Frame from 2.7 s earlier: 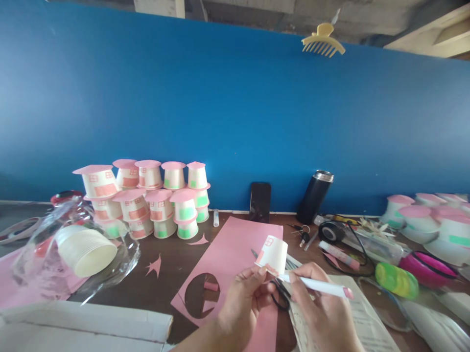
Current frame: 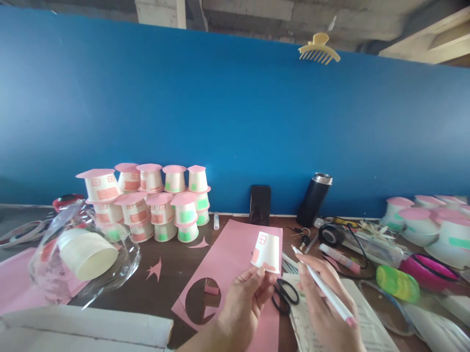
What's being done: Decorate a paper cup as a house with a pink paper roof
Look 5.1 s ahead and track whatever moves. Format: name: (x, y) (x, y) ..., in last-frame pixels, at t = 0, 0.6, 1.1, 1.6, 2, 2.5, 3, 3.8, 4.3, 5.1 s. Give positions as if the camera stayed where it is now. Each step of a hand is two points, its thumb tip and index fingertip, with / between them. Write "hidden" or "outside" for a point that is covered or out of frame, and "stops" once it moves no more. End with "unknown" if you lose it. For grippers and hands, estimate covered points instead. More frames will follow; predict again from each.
white paper cup with pink door and windows: (266, 252) (266, 251) (265, 250) (267, 250) (250, 240) (245, 248) (255, 261) stops
white marker with pink end: (324, 286) (297, 270) (304, 262) (303, 269) (298, 276) (295, 279) (294, 276) (337, 325) (316, 327) (319, 306)
pink marker cap: (211, 289) (211, 289) (211, 289) (211, 289) (211, 289) (211, 289) (225, 293) (254, 301) (264, 303) (282, 304)
left hand: (263, 268)/(266, 270) (265, 268)/(266, 268) (265, 268)/(264, 270) (266, 267)/(263, 269) (256, 260)/(251, 261) (256, 272)/(251, 271) (232, 273)/(235, 285) (249, 300)/(251, 310) (260, 305)/(260, 316) (275, 303)/(279, 309)
right hand: (302, 271)/(296, 261) (309, 291)/(290, 252) (311, 286)/(296, 255) (314, 291)/(298, 253) (305, 290)/(287, 258) (299, 290)/(283, 260) (299, 293)/(283, 260) (316, 301)/(295, 300) (296, 306)/(297, 328) (301, 277)/(278, 284)

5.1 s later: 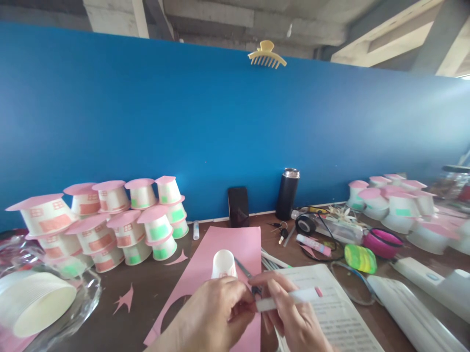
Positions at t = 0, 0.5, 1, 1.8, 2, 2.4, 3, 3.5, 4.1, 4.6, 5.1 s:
white paper cup with pink door and windows: (224, 265) (224, 265) (228, 273) (232, 284) (233, 285) (246, 289) (251, 273) (217, 262) (170, 271) (164, 285) (194, 278)
white marker with pink end: (288, 299) hidden hidden (292, 248) stops
pink marker cap: (253, 307) hidden hidden (272, 246) stops
black-handled scissors: (251, 281) (251, 281) (251, 281) (251, 281) (251, 281) (249, 277) (247, 273) (245, 271) (246, 273) (255, 285) (255, 285)
left hand: (248, 307)/(253, 312) (214, 250)/(210, 242) (230, 273)/(226, 255) (225, 260)/(234, 260) (225, 261)/(235, 260) (227, 259)/(242, 264) (251, 298)/(231, 244) (214, 282)/(218, 242) (157, 285)/(172, 255) (161, 278)/(166, 259) (188, 275)/(197, 251)
right hand: (269, 275)/(252, 286) (289, 248)/(285, 241) (286, 254)/(287, 244) (249, 294)/(247, 260) unknown

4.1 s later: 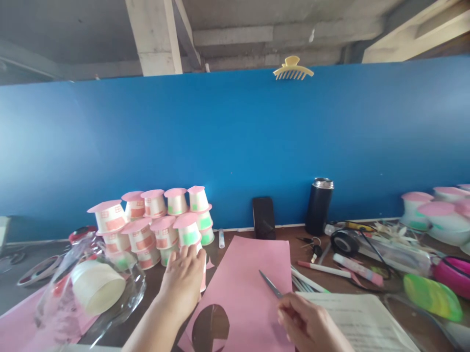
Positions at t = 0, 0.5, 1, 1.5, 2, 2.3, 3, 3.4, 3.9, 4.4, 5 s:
white paper cup with pink door and windows: (202, 277) (198, 290) (226, 287) outside outside outside outside outside outside outside outside
black-handled scissors: (276, 291) (286, 307) (286, 306) (287, 300) (300, 283) (301, 285) (297, 288) (295, 290) (294, 289) (293, 290) (297, 290)
left hand: (189, 289)/(202, 262) (193, 283)/(197, 264) (219, 284)/(226, 260) (253, 351)/(268, 336) outside outside/(257, 351) outside/(257, 340) outside/(253, 340) outside/(252, 342) outside/(249, 343) outside/(251, 345)
right hand: (282, 309)/(282, 320) (299, 292)/(296, 297) (300, 318)/(290, 305) (296, 308)/(290, 297) (307, 292)/(303, 283) (310, 291)/(308, 284) (306, 287)/(306, 272) (304, 288)/(304, 274) (305, 288)/(303, 277) (309, 286)/(305, 275) (334, 269)/(326, 259)

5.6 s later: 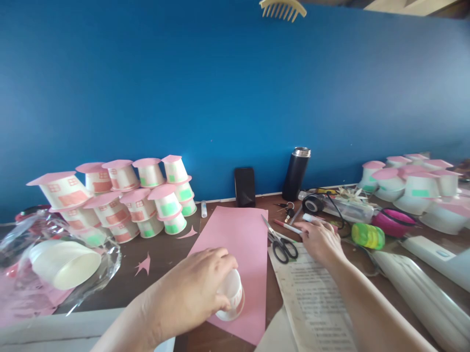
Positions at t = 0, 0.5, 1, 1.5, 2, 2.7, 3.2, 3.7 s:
white paper cup with pink door and windows: (232, 295) (232, 297) (230, 295) (213, 310) (213, 310) (213, 310) (214, 303) (215, 304)
white marker with pink end: (295, 229) (296, 230) (298, 217) (277, 244) (281, 246) (282, 234) (274, 256) (269, 258)
pink marker cap: (279, 223) (281, 223) (271, 209) (246, 252) (249, 255) hidden hidden hidden
left hand: (216, 297)/(230, 286) (216, 296)/(230, 284) (228, 307)/(232, 282) (245, 251)/(248, 258) (252, 263)/(248, 268) (198, 259)/(203, 264) (239, 309)/(235, 270) (234, 302)/(228, 287)
right hand: (302, 230)/(297, 224) (301, 232)/(304, 226) (300, 216)/(300, 218) (281, 239)/(279, 244) (279, 245)/(267, 241) (283, 232)/(278, 234) (269, 251)/(265, 260) (265, 254)/(263, 266)

